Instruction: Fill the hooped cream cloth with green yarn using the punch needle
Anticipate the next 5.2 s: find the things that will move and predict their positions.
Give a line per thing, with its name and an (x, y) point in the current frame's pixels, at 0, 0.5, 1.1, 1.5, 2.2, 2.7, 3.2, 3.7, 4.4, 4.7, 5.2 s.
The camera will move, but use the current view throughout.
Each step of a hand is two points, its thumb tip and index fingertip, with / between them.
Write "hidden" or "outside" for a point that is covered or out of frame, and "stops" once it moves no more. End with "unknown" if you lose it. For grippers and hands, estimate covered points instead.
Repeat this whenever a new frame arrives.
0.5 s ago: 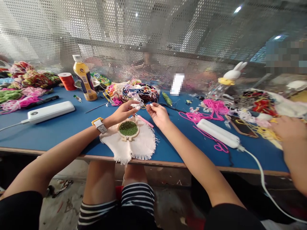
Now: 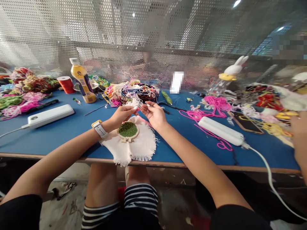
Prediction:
thin white yarn strand: (139, 108) (139, 109) (137, 107) (137, 107) (132, 107) (138, 106) (148, 98) (142, 100) stops
left hand: (139, 108)/(138, 114) (139, 109)/(138, 111) (137, 107)/(134, 110) (138, 107)/(136, 111) (130, 103)/(129, 106) (137, 108)/(136, 109) (145, 95)/(142, 98) (141, 99)/(139, 100) (140, 100)/(139, 102) (141, 101)/(138, 103) (139, 101)/(135, 103)
right hand: (147, 107)/(149, 102) (147, 108)/(147, 103) (144, 109)/(143, 105) (145, 107)/(145, 103) (137, 111)/(135, 110) (140, 109)/(135, 110) (152, 100)/(148, 102) (149, 101)/(146, 103) (153, 101)/(147, 101) stops

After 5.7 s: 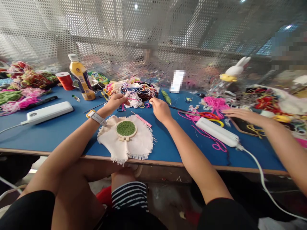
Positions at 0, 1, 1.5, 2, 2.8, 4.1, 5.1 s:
thin white yarn strand: (139, 100) (133, 99) (117, 94) (117, 94) (123, 100) stops
left hand: (130, 96)/(128, 102) (117, 94)/(113, 99) (116, 94)/(114, 99) (117, 94)/(115, 100) (124, 101)/(119, 107) (124, 102)/(120, 110) (124, 103)/(119, 110)
right hand: (154, 103)/(149, 104) (154, 104)/(150, 105) (158, 102)/(157, 101) unknown

